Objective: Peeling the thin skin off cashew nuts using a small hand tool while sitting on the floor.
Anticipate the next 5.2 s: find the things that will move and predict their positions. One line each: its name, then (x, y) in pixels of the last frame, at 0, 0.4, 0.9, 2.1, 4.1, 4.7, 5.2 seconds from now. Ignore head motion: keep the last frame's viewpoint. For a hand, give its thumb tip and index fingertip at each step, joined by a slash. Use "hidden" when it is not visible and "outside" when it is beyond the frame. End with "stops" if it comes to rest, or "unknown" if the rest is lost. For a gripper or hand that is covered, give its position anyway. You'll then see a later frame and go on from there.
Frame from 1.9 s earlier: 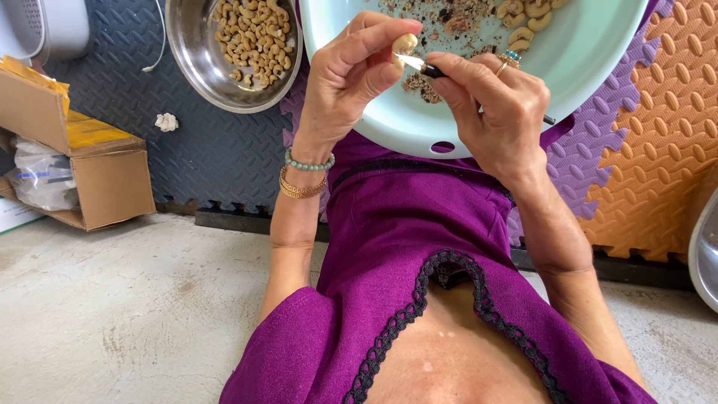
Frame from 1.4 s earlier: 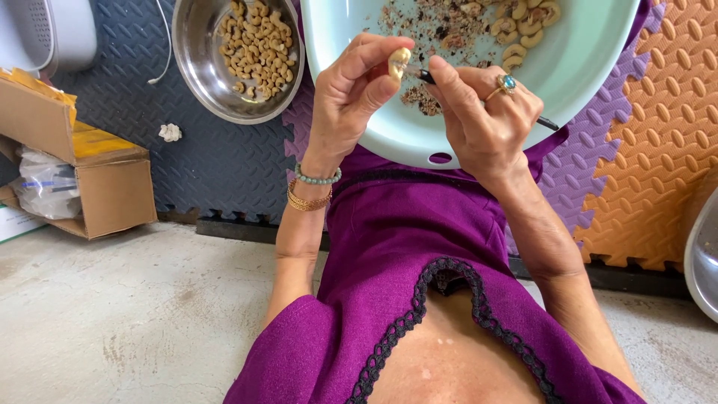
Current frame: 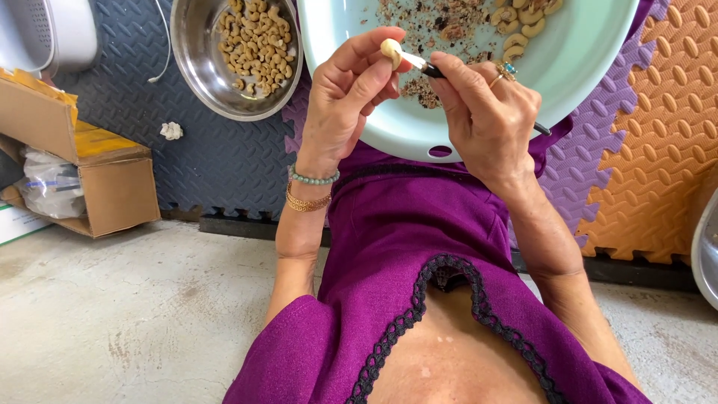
small black-handled peeling knife: (433, 71) (430, 68) (431, 69) (426, 76) (559, 21) (462, 15) (462, 20)
cashew nut: hidden hidden hidden hidden hidden (430, 46) (405, 39)
left hand: (386, 71)/(395, 34) (382, 68)/(382, 31) (383, 73)/(396, 41) (381, 76)/(390, 48) outside/(470, 6) (417, 65)/(422, 47) (396, 60)/(399, 35)
right hand: (434, 74)/(436, 55) (431, 70)/(433, 55) (433, 70)/(436, 53) (429, 75)/(430, 62) (524, 20)/(537, 16) (436, 35)/(441, 20) (442, 35)/(445, 18)

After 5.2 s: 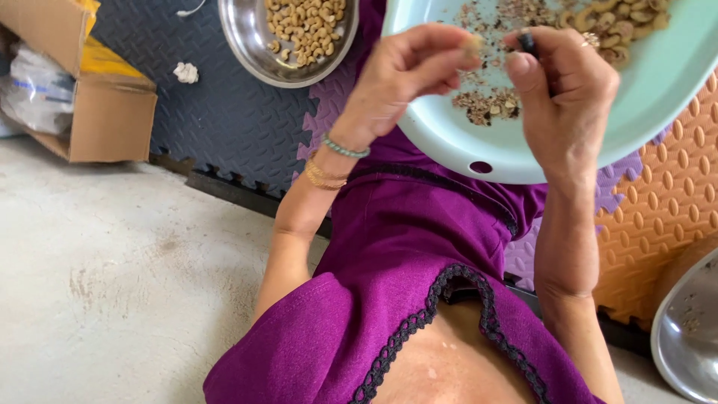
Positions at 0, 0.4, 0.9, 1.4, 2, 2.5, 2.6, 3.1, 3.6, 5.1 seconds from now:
small black-handled peeling knife: (530, 47) (506, 68) (508, 70) (513, 81) (521, 83) (515, 96) (513, 94) (510, 95) (511, 92) (517, 92)
cashew nut: (472, 47) (473, 57) (476, 71) (477, 77) (489, 69) (482, 74) (482, 74) (479, 76) (482, 72) (489, 63)
left hand: (458, 64)/(467, 41) (464, 83)/(473, 43) (466, 90)/(472, 69) (471, 95)/(474, 76) (483, 86)/(487, 69) (479, 92)/(484, 62) (479, 91)/(483, 63) (478, 92)/(484, 62) (479, 90)/(482, 62) (473, 74)/(484, 51)
right hand: (509, 55)/(512, 40) (473, 66)/(487, 46) (483, 75)/(493, 61) (485, 78)/(496, 61) (493, 72)/(504, 55) (492, 91)/(498, 62) (492, 91)/(498, 62) (490, 97)/(493, 64) (489, 89)/(496, 63) (496, 79)/(507, 64)

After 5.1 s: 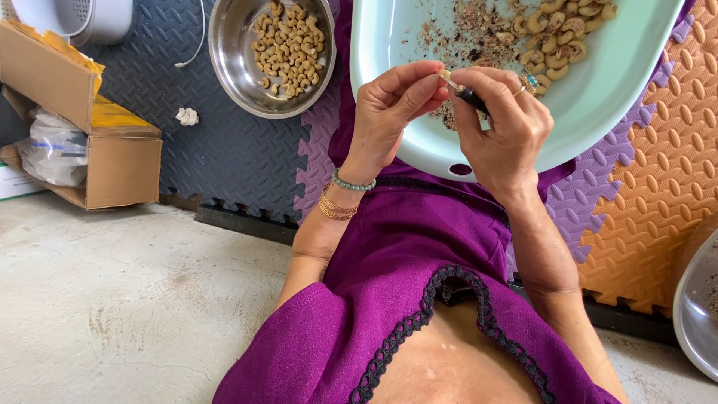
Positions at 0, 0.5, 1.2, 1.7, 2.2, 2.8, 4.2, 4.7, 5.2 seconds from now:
small black-handled peeling knife: (473, 100) (466, 105) (473, 103) (469, 108) (472, 109) (476, 97) (625, 91) (619, 93) (619, 94)
left hand: (431, 88)/(438, 66) (436, 92)/(441, 67) (443, 101)/(453, 82) (446, 92)/(459, 82) (450, 90)/(460, 76) (452, 90)/(462, 90) unknown
right hand: (454, 90)/(458, 76) (456, 98)/(450, 83) (447, 95)/(460, 84) (465, 91)/(459, 88) (474, 89)/(463, 84) (456, 89)/(471, 82) (603, 66)/(592, 69) stops

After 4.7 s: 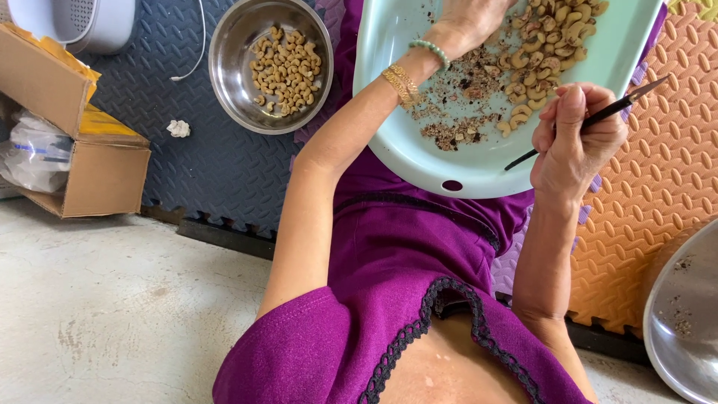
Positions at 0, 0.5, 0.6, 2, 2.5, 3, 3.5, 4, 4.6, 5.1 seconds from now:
small black-handled peeling knife: (591, 119) (591, 119) (591, 118) (671, 158) (651, 153) (637, 127) (506, 91) (501, 75) (471, 88) (458, 97)
cashew nut: hidden (500, 9) (485, 27) hidden hidden hidden hidden hidden hidden hidden
cashew nut: hidden hidden hidden hidden hidden (567, 23) (469, 73) (446, 69) (439, 73) (434, 71)
right hand: (573, 92)/(564, 95) (577, 93)/(563, 95) (578, 92)/(563, 95) (682, 134)/(664, 126) (670, 128)/(652, 121) (616, 86)/(613, 83) (466, 74)/(483, 61) (460, 72)/(465, 63) (466, 94)/(467, 83) (453, 101)/(454, 87)

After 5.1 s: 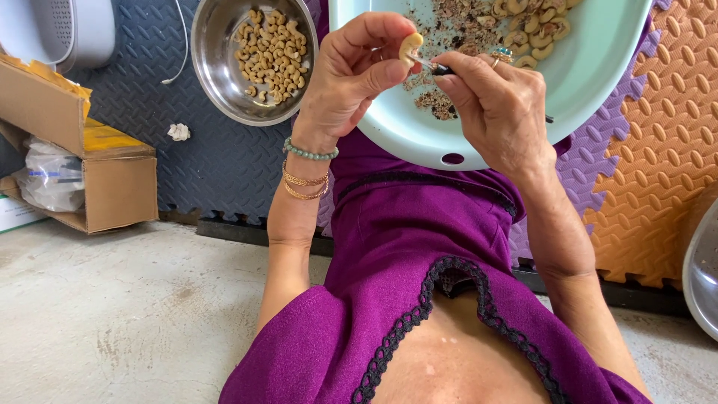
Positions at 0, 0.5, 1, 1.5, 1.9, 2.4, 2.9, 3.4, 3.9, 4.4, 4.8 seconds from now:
small black-handled peeling knife: (443, 71) (442, 71) (444, 66) (481, 61) (464, 58) (472, 57) (459, 65) (456, 71) (455, 77) stops
cashew nut: (409, 47) (411, 50) (416, 46) (423, 39) (423, 43) (425, 43) (433, 44) (427, 44) (426, 54) (419, 59) (418, 59)
left hand: (404, 74)/(404, 28) (402, 75)/(406, 33) (404, 76)/(411, 36) (417, 67)/(417, 27) (428, 67)/(412, 26) (403, 46)/(427, 24) (421, 62)/(430, 27) (424, 69)/(429, 23) (423, 81)/(432, 39) (416, 83)/(426, 47) (413, 82)/(424, 48)
right hand: (438, 75)/(438, 60) (438, 67)/(440, 55) (439, 75)/(444, 53) (469, 62)/(477, 39) (457, 62)/(461, 41) (463, 63)/(465, 42) (452, 70)/(456, 51) (450, 78)/(451, 58) (449, 81)/(450, 64) (446, 74)/(450, 58) (446, 81)/(452, 62)

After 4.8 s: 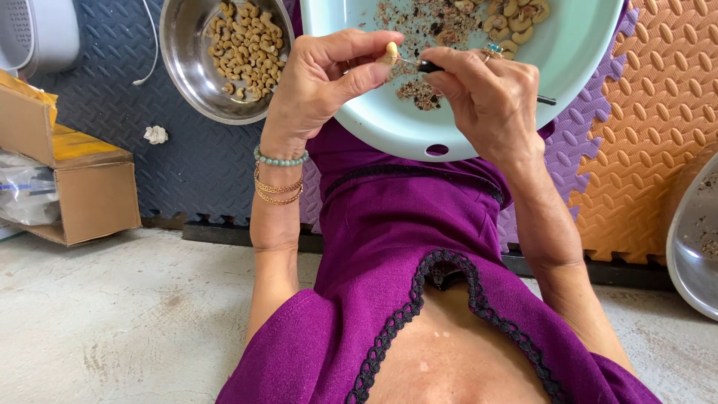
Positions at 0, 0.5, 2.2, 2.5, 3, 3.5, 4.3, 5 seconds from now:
small black-handled peeling knife: (429, 67) (428, 66) (524, 30) (516, 21) (510, 31) (511, 18) (481, 47) (479, 50)
cashew nut: hidden hidden hidden outside outside (481, 23) (458, 9) (450, 16)
left hand: (388, 76)/(396, 40) (390, 76)/(399, 39) outside (494, 5)/outside (484, 12)/outside (468, 44)/(476, 24) (443, 34)/(450, 14) (439, 40)/(448, 21)
right hand: (424, 72)/(428, 52) (425, 73)/(426, 54) (523, 38)/(523, 24) (514, 27)/(524, 2) (510, 34)/(519, 14) (513, 21)/(519, 3) (479, 50)/(487, 32) (480, 52)/(487, 35)

